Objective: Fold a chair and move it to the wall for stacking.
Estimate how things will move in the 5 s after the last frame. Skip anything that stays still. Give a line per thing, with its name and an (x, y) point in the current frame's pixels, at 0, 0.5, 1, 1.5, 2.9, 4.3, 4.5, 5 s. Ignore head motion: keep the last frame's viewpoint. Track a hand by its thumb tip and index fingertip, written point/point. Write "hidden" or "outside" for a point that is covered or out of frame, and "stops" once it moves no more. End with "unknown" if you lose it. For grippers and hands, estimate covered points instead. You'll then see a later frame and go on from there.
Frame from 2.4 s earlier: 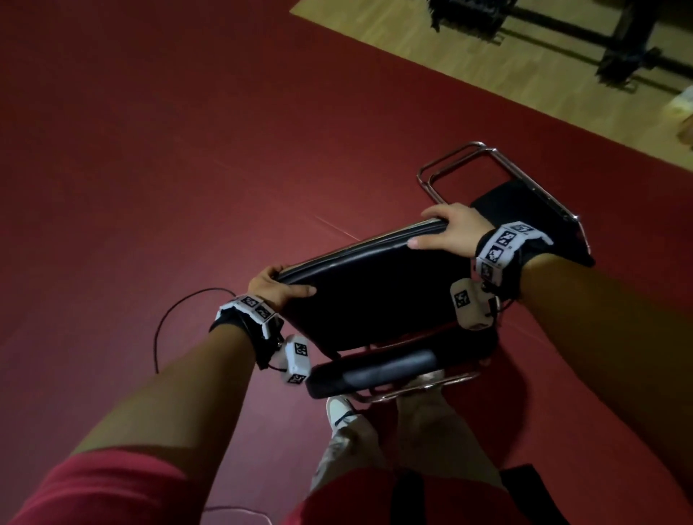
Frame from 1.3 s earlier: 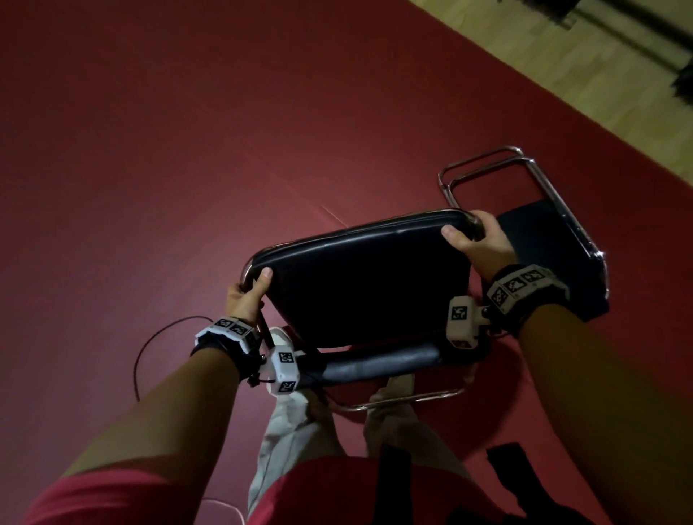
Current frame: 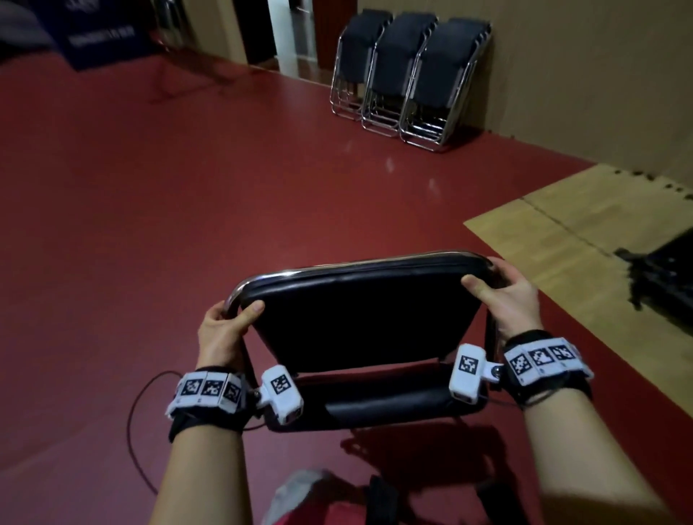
black folding chair with chrome frame: (366, 346) (357, 184) (350, 116) (330, 77) (316, 21) (338, 19) (342, 23) (347, 27)
left hand: (259, 303)/(239, 298) (297, 158)/(288, 158) (306, 96)/(297, 99) (294, 64)/(287, 70) (297, 15)/(292, 17) (332, 13)/(329, 16) (336, 17)/(333, 19) (342, 21)/(338, 24)
right hand: (461, 274)/(479, 260) (425, 149)/(439, 145) (396, 90)/(407, 91) (364, 56)/(372, 53) (342, 15)/(346, 11) (359, 18)/(365, 19) (362, 21)/(369, 24) (367, 25)/(373, 27)

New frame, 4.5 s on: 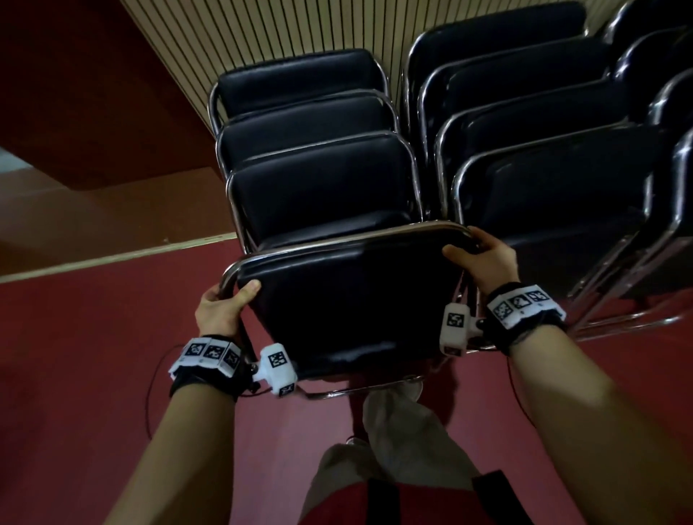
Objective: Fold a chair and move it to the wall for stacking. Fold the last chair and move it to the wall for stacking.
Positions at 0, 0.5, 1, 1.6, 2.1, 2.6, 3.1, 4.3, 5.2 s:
black folding chair with chrome frame: (355, 319) (342, 277) (330, 262) (318, 264) (323, 301) (323, 301) hidden hidden hidden
left hand: (257, 283)/(233, 283) (257, 242)/(236, 250) (259, 222)/(238, 234) (258, 225)/(248, 240) (376, 178)/(370, 168) outside unknown
right hand: (442, 247)/(464, 229) (416, 211)/(432, 199) (404, 184)/(429, 185) (392, 208)/(416, 208) (575, 263)/(592, 260) outside unknown

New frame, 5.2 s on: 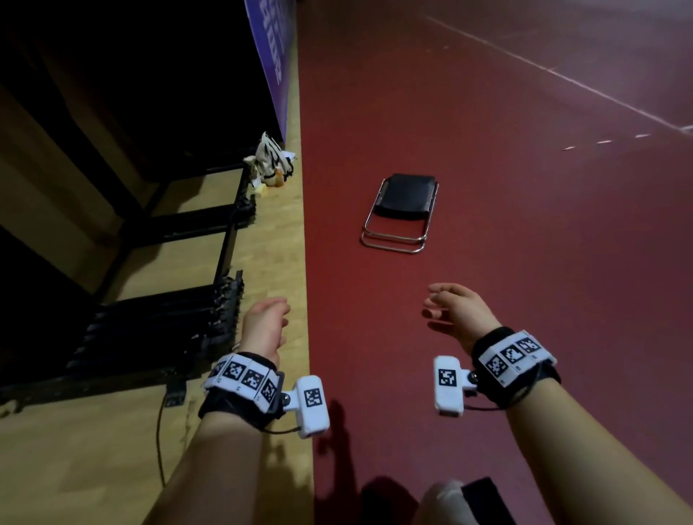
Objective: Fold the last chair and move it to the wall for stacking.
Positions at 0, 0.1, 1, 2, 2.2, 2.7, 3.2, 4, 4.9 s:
left hand: (284, 308)/(288, 297) (291, 284)/(294, 276) (303, 141)/(304, 138) (342, 73)/(345, 71) (343, 71)/(345, 68) (354, 60)/(357, 58) (389, 48)/(392, 46) (412, 70)/(413, 68) (407, 148)/(406, 148)
right hand: (432, 300)/(429, 290) (422, 277)/(417, 268) (374, 139)/(372, 135) (387, 81)/(387, 80) (381, 79)/(382, 78) (381, 70)/(382, 67) (405, 62)/(407, 60) (399, 85)/(400, 83) (393, 155)/(395, 156)

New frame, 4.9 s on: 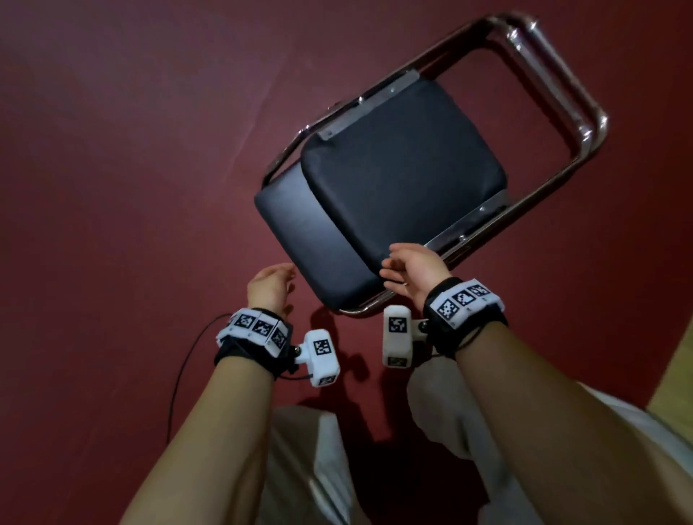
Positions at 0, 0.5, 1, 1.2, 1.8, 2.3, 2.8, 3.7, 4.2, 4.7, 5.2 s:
black folding chair with chrome frame: (406, 173) (406, 173) (406, 173) (402, 179) (398, 179) (408, 167) (405, 167) (392, 152) (409, 143) (510, 36) outside
left hand: (292, 271)/(298, 265) (319, 266)/(319, 270) (298, 286)/(302, 281) (286, 288)/(291, 282) (274, 288)/(276, 286) (305, 276)/(317, 280) (318, 275)/(335, 269) (296, 244)/(320, 242) (305, 235)/(343, 238) outside/(520, 66) unknown
right hand: (391, 255)/(389, 246) (393, 270)/(388, 265) (357, 311)/(363, 328) (344, 308)/(348, 317) (356, 308)/(351, 309) (361, 310)/(361, 302) (369, 299)/(367, 308) (427, 230)/(423, 207) (444, 230)/(481, 181) outside unknown

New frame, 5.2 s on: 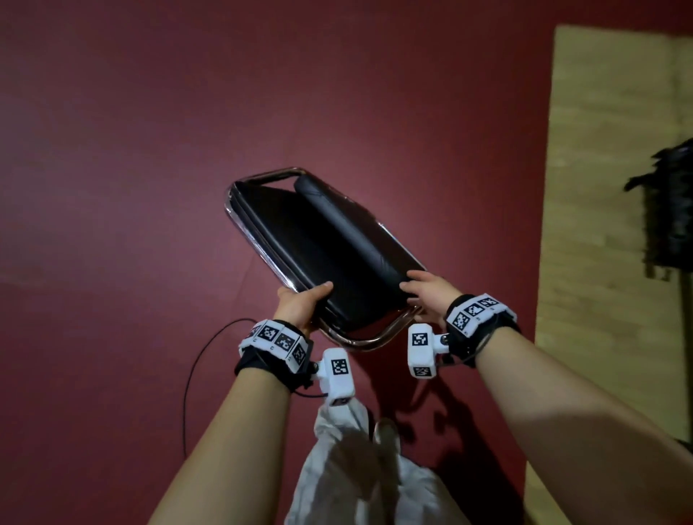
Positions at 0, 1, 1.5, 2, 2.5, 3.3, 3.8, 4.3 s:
black folding chair with chrome frame: (330, 251) (351, 93) (352, 62) (317, 59) (320, 41) outside outside outside
left hand: (335, 285)/(311, 286) (322, 80)/(309, 58) (298, 45)/(305, 19) (253, 42)/(228, 44) (254, 26)/(236, 20) outside outside outside
right hand: (398, 286)/(404, 274) (375, 59)/(371, 8) (373, 32)/(368, 5) (347, 14)/outside outside outside outside outside

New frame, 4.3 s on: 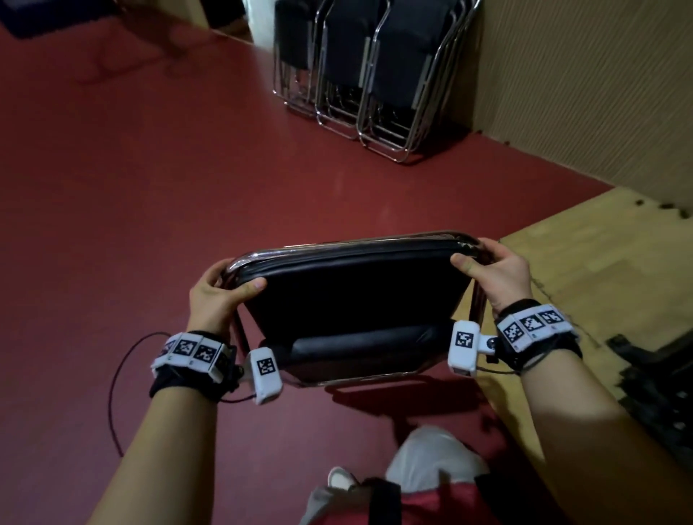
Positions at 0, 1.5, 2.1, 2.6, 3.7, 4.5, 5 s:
black folding chair with chrome frame: (355, 319) (282, 67) (281, 29) (296, 19) (323, 24) (336, 25) (326, 5)
left hand: (261, 283)/(240, 262) (241, 31)/(235, 27) (254, 0)/outside outside outside outside/(329, 1) outside
right hand: (451, 255)/(475, 241) (319, 29)/(333, 31) (314, 1)/(326, 3) outside/(334, 2) (349, 3)/(358, 7) outside/(374, 9) outside

